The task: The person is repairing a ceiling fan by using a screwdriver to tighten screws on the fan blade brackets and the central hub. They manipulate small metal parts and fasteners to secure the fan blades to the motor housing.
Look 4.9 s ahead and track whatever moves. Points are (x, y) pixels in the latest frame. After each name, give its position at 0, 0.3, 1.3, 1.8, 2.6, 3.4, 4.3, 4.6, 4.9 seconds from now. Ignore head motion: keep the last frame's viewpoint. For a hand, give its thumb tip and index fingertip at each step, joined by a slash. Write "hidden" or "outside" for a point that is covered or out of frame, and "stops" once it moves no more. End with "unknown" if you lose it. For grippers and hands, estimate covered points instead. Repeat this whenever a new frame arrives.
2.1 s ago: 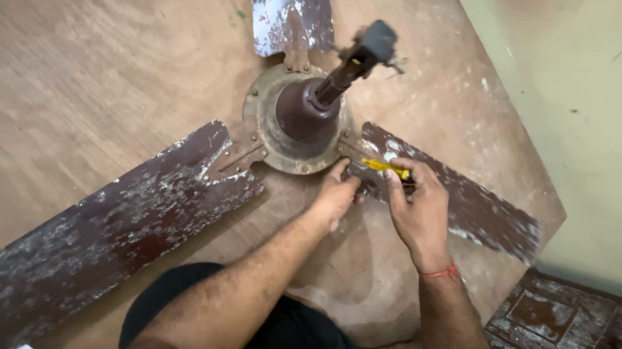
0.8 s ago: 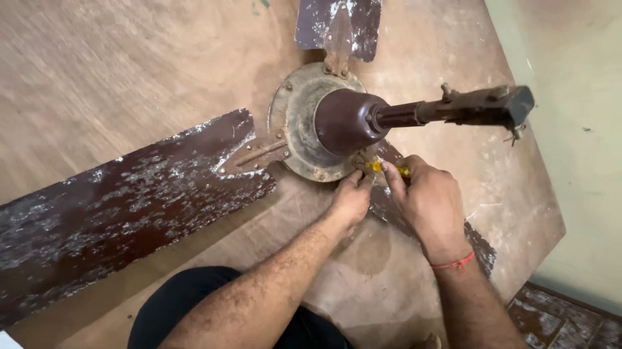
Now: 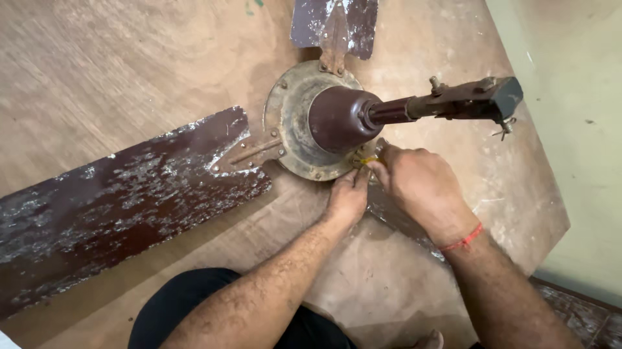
yellow screwdriver: (370, 161) (372, 159) (389, 151) (385, 150) (379, 152) (380, 150) (382, 247) (362, 258) (365, 262)
worn brown fan blade: (397, 215) (399, 220) (405, 220) (403, 219) (413, 228) (412, 222) (434, 214) (442, 216) (452, 219)
right hand: (375, 166)/(387, 163) (381, 169)/(381, 154) (403, 158)/(393, 146) (391, 157)/(390, 149) (393, 157)/(388, 148) (391, 153)/(396, 150) (395, 257)/(390, 243) (369, 260)/(374, 248) (376, 198)/(383, 196)

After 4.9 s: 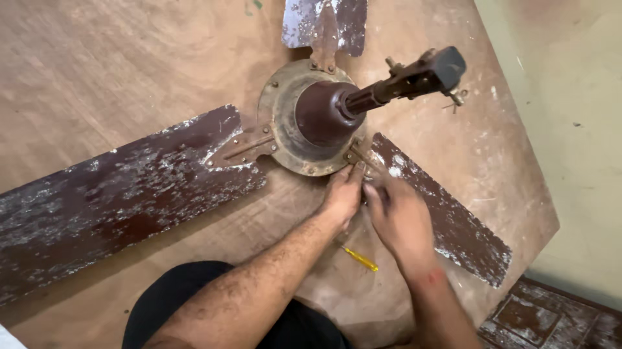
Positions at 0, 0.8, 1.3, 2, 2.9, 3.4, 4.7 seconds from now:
left hand: (359, 165)/(368, 167) (357, 167)/(364, 169) (353, 164)/(361, 175) (348, 160)/(360, 178) (349, 167)/(357, 178) (351, 173)/(355, 172) (354, 169)/(360, 171)
right hand: (369, 193)/(376, 191) (352, 157)/(354, 148) (352, 159)/(351, 151) (349, 157)/(354, 151) (350, 158)/(352, 153) (347, 156)/(350, 150) (350, 160)/(346, 157)

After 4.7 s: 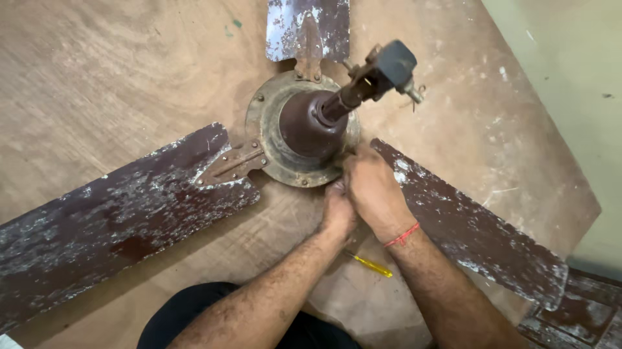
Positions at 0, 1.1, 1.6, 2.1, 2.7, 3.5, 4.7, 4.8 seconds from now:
worn brown fan blade: (461, 222) (450, 217) (449, 216) (449, 216) (446, 214) (456, 226) (447, 225) (446, 226)
left hand: (360, 176)/(368, 177) (350, 170)/(368, 184) (349, 169)/(369, 183) (354, 171)/(369, 187) (356, 173)/(364, 182) (348, 174)/(358, 181) stops
right hand: (349, 169)/(347, 166) (344, 173)/(347, 159) (341, 169)/(348, 155) (343, 166)/(346, 157) (352, 166)/(345, 159) (364, 160)/(360, 154) (354, 152)/(360, 148) (356, 153)/(359, 144)

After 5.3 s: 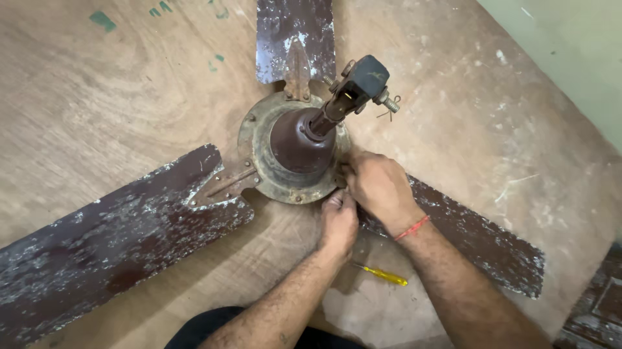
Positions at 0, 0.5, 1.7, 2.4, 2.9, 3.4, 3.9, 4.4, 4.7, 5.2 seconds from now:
brown ceiling fan with downrod: (295, 145) (294, 145) (293, 145) (293, 144) (292, 143) (293, 143) (293, 141) (284, 151) stops
worn brown fan blade: (455, 228) (452, 227) (451, 227) (451, 226) (449, 222) (450, 222) (458, 214) (463, 234) (445, 224) (441, 241)
small metal screws: hidden hidden hidden hidden hidden hidden hidden (424, 192) (421, 247) (478, 305)
left hand: (349, 191)/(362, 193) (348, 191)/(361, 192) (348, 187)/(363, 192) (348, 188)/(362, 194) (348, 185)/(363, 192) (348, 185)/(363, 192) (349, 185)/(362, 189) (356, 191)/(368, 197) (364, 197)/(360, 199) (403, 251)/(392, 235)
right hand: (346, 169)/(348, 159) (347, 172)/(346, 160) (342, 167)/(350, 162) (340, 165)/(349, 160) (347, 168)/(350, 157) (342, 164)/(354, 159) (355, 170)/(354, 158) (402, 184)/(402, 185) (404, 239)/(400, 239) (462, 301)/(462, 294)

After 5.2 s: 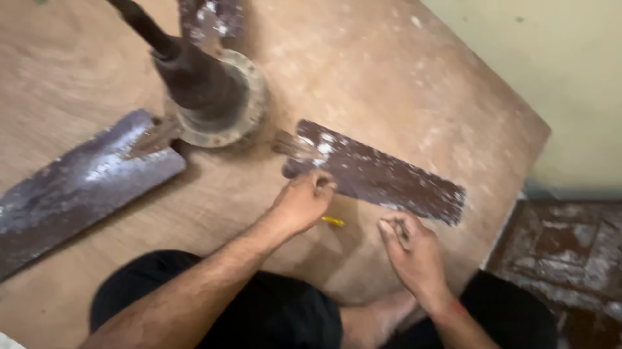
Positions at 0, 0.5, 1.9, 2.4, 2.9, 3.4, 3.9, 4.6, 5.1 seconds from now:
worn brown fan blade: (374, 174) (374, 174) (374, 174) (374, 174) (374, 174) (374, 174) (374, 174) (371, 178) (417, 137)
small metal screws: (400, 231) (359, 232) (369, 233) (363, 231) (355, 233) (359, 231) (363, 226) stops
left hand: (334, 190)/(328, 178) (355, 234)/(357, 241) (347, 228)/(344, 228) (346, 230)/(347, 226) (346, 234)/(347, 228) (345, 226)/(343, 227) (331, 210)/(336, 211) (342, 206)/(344, 208) (333, 187)/(341, 186)
right hand: (382, 225)/(384, 220) (367, 243)/(369, 232) (372, 235)/(367, 225) (362, 239)/(364, 227) (357, 244)/(359, 226) (363, 235)/(362, 229) (396, 218)/(410, 197) (381, 196)/(384, 147) (435, 151)/(454, 128)

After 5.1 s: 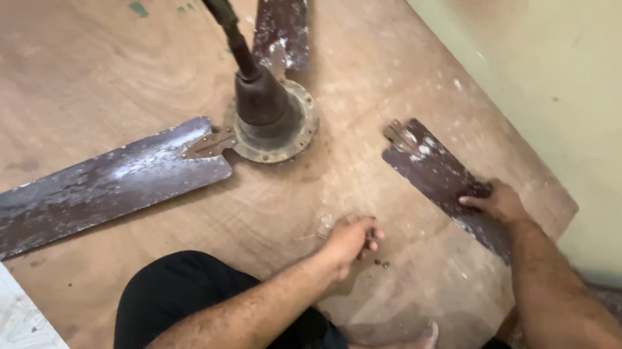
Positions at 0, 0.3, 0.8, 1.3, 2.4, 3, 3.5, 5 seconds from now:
yellow screwdriver: (331, 243) (331, 243) (331, 243) (331, 243) (331, 243) (358, 261) (339, 294) (339, 184)
brown ceiling fan with downrod: (271, 116) (271, 116) (271, 116) (278, 117) (300, 148) (296, 151) (307, 148) (316, 154)
worn brown fan blade: (450, 188) (448, 185) (485, 206) stops
left hand: (369, 219)/(376, 220) (374, 220)/(379, 218) (368, 212)/(373, 208) (360, 208)/(365, 206) (299, 178)/(311, 184) (341, 198)/(337, 187) (341, 200)/(338, 189) (354, 191)/(353, 198)
right hand: (463, 205)/(482, 187) (447, 186)/(469, 163) (326, 51)/(324, 60) (309, 25)/(307, 25) (378, 224)/(386, 226) (350, 253)/(356, 247) (348, 306)/(349, 295) (343, 185)/(341, 179)

